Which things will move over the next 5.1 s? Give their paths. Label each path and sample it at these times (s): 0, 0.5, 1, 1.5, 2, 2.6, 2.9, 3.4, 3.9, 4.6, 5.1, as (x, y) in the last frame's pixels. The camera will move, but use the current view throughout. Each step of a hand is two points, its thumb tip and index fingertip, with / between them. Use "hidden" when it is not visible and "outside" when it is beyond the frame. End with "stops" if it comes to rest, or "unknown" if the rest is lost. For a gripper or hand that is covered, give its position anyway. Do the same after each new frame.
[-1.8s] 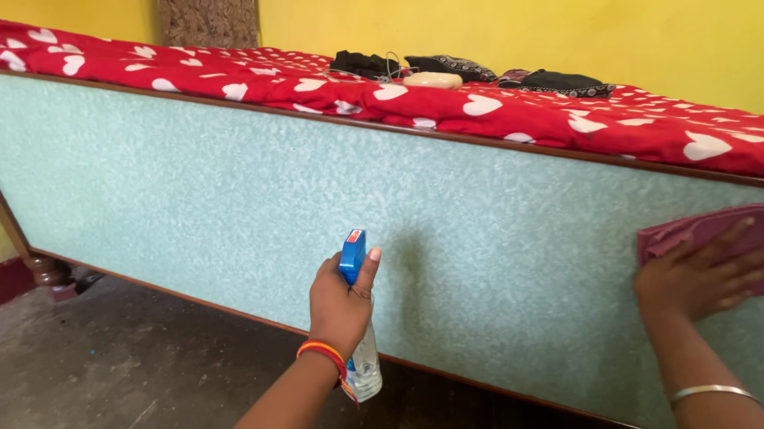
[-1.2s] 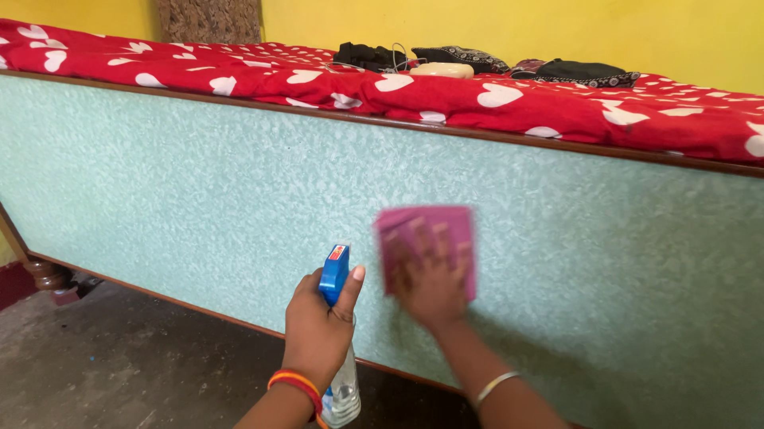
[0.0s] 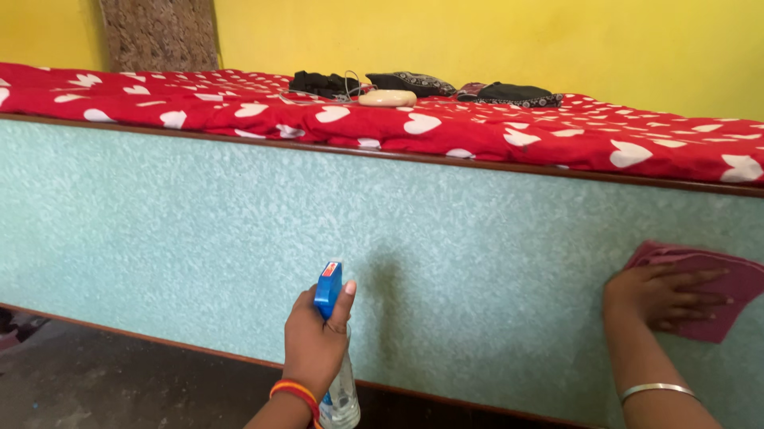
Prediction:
clear spray bottle with blue nozzle: (337, 352) (329, 343) (333, 345) (334, 344) (329, 336) (381, 339) (427, 344) (475, 350) (498, 351) (689, 324) outside
folded pink cloth: (692, 286) (506, 202) (422, 255) (662, 291) (582, 232) (443, 262) (633, 263) (740, 314) (565, 238) outside outside
left hand: (352, 284)/(340, 307) (345, 284)/(331, 297) (348, 284)/(334, 302) (348, 277)/(337, 299) (342, 269)/(331, 286) (395, 279)/(383, 298) (441, 284)/(426, 302) (492, 297)/(474, 299) (521, 320)/(499, 321) (751, 273)/(719, 292) outside
right hand: (666, 259)/(723, 269) (453, 206)/(490, 172) (394, 279)/(390, 259) (652, 272)/(698, 276) (556, 213)/(598, 218) (416, 294)/(411, 262) (583, 275)/(621, 237) (710, 288)/outside (542, 272)/(535, 232) outside outside

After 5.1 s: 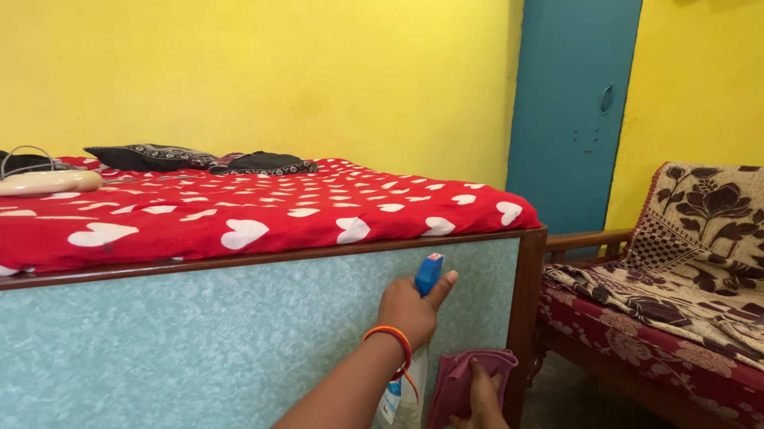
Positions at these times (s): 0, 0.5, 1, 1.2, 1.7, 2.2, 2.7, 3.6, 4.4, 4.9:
clear spray bottle with blue nozzle: (413, 349) (354, 368) outside outside outside outside outside outside outside outside
folded pink cloth: (472, 384) (481, 345) (393, 286) (323, 298) (325, 304) (500, 350) (277, 345) (481, 368) (294, 393) (495, 359)
left hand: (454, 275)/(430, 312) (386, 298)/(376, 325) (168, 416)/(165, 420) outside outside outside outside outside outside outside
right hand: (475, 356)/(500, 373) (475, 323)/(504, 319) (353, 299)/(381, 258) (278, 332)/(291, 278) (299, 333)/(307, 286) (493, 329)/(520, 327) (246, 385)/(249, 340) (468, 351)/(499, 343) (261, 418)/(283, 370) (484, 354)/(510, 336)

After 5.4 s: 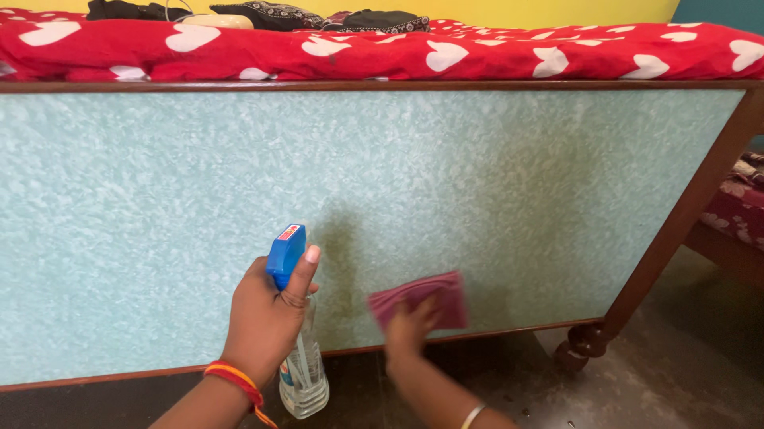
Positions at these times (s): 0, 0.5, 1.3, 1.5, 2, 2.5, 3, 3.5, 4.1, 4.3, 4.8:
folded pink cloth: (419, 303) (448, 310) (602, 286) (627, 253) (673, 141) (445, 144) (478, 168) (583, 282) (366, 249) (364, 254) (585, 264)
left hand: (315, 252)/(301, 272) (330, 252)/(314, 271) (307, 266)/(294, 278) (314, 262)/(293, 274) (312, 260)/(295, 275) (318, 253)/(300, 272) stops
right hand: (403, 297)/(438, 292) (440, 299)/(468, 300) (621, 257)/(617, 257) (639, 226)/(647, 227) (693, 118)/(703, 97) (408, 177)/(402, 161) (437, 189)/(446, 151) (607, 254)/(597, 257) (338, 272)/(334, 243) (345, 273)/(336, 246) (522, 282)/(589, 244)

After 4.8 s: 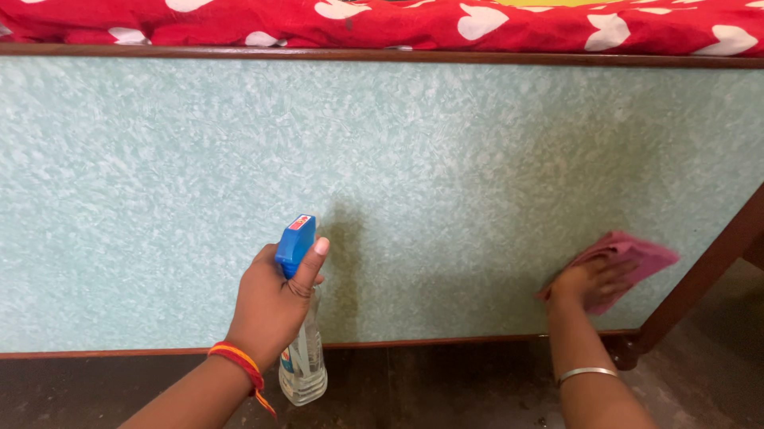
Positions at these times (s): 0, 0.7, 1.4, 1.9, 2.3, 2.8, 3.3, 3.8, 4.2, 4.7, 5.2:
clear spray bottle with blue nozzle: (303, 313) (283, 321) (283, 324) (275, 331) (286, 334) (282, 333) (258, 327) (279, 315) (287, 310) (273, 288) (243, 290)
folded pink cloth: (611, 269) (375, 282) (540, 299) (427, 316) (601, 314) (415, 295) (506, 275) (596, 250) (362, 292) (576, 160) (480, 151)
left hand: (324, 244)/(307, 262) (302, 249)/(287, 267) (308, 255)/(292, 275) (307, 262)/(285, 293) (319, 268)/(296, 296) (312, 263)/(292, 291) (286, 258)/(270, 281) (302, 247)/(285, 266) (311, 246)/(291, 266) (287, 217)/(280, 235) (250, 212)/(252, 233)
right hand: (540, 284)/(618, 248) (352, 301)/(370, 266) (528, 284)/(563, 288) (424, 301)/(460, 310) (631, 292)/(621, 300) (387, 294)/(431, 280) (480, 269)/(522, 257) (575, 221)/(612, 225) (336, 318)/(327, 287) (547, 161)/(592, 140) (441, 162)/(496, 135)

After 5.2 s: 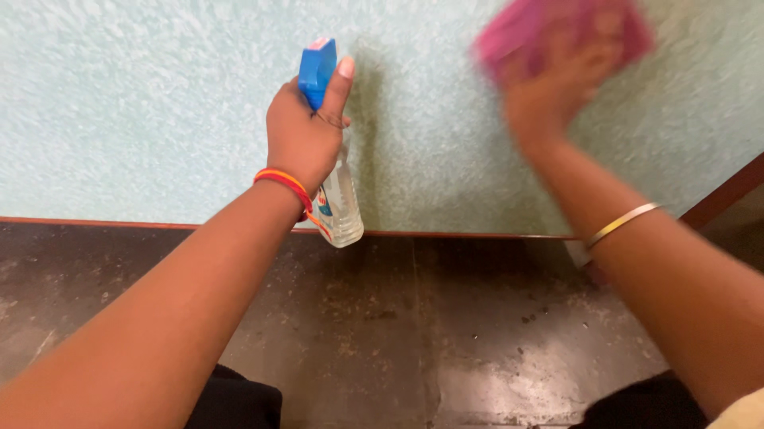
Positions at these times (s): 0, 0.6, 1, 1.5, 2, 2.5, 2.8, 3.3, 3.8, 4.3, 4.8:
clear spray bottle with blue nozzle: (333, 151) (298, 166) (276, 169) (300, 177) (315, 180) (310, 187) (308, 192) (309, 194) (303, 191) (310, 187) (301, 192)
folded pink cloth: (562, 36) (540, 58) (596, 108) (444, 76) (477, 63) (629, 117) (475, 17) (460, 20) (644, 108) (381, 87) (550, 71)
left hand: (349, 66)/(338, 100) (306, 78)/(301, 105) (280, 81)/(276, 106) (310, 99)/(301, 132) (324, 99)/(316, 136) (323, 104)/(311, 135) (323, 112)/(310, 135) (324, 116)/(313, 145) (313, 108)/(307, 141) (324, 105)/(316, 119) (312, 111)/(303, 136)
right hand: (516, 48)/(583, 16) (510, 115)/(536, 41) (562, 115)/(621, 104) (415, 137)/(413, 73) (454, 112)/(452, 56) (590, 109)/(647, 109) (429, 82)/outside (427, 70)/(432, 9) (620, 92)/(685, 81) (361, 142)/(334, 95) (499, 116)/(534, 54)

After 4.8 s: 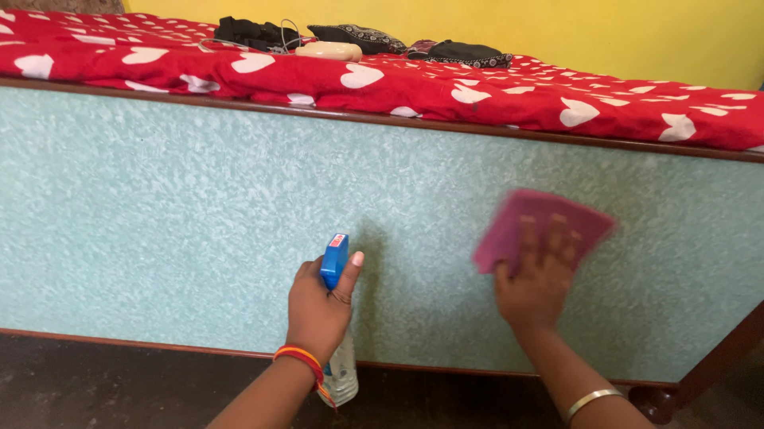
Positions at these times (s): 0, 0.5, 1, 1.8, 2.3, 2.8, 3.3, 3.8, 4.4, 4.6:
clear spray bottle with blue nozzle: (339, 323) (341, 330) (362, 327) (339, 329) (348, 330) (358, 329) (358, 328) (341, 331) (336, 324) (333, 325)
folded pink cloth: (543, 232) (557, 279) (432, 273) (552, 272) (402, 324) (600, 309) (466, 236) (370, 283) (589, 287) (590, 291)
left hand: (359, 257)/(343, 271) (364, 262)/(347, 276) (385, 260)/(369, 272) (363, 263)/(346, 279) (370, 262)/(354, 279) (384, 264)/(368, 275) (381, 261)/(366, 277) (365, 265)/(348, 274) (357, 255)/(341, 275) (355, 256)/(339, 272)
right hand: (504, 261)/(530, 220) (529, 259)/(571, 259) (402, 316)/(418, 264) (508, 259)/(565, 251) (405, 362)/(385, 324) (552, 318)/(611, 303) (434, 287)/(455, 233) (381, 319)/(361, 297) (560, 286)/(610, 284) (559, 279)/(608, 280)

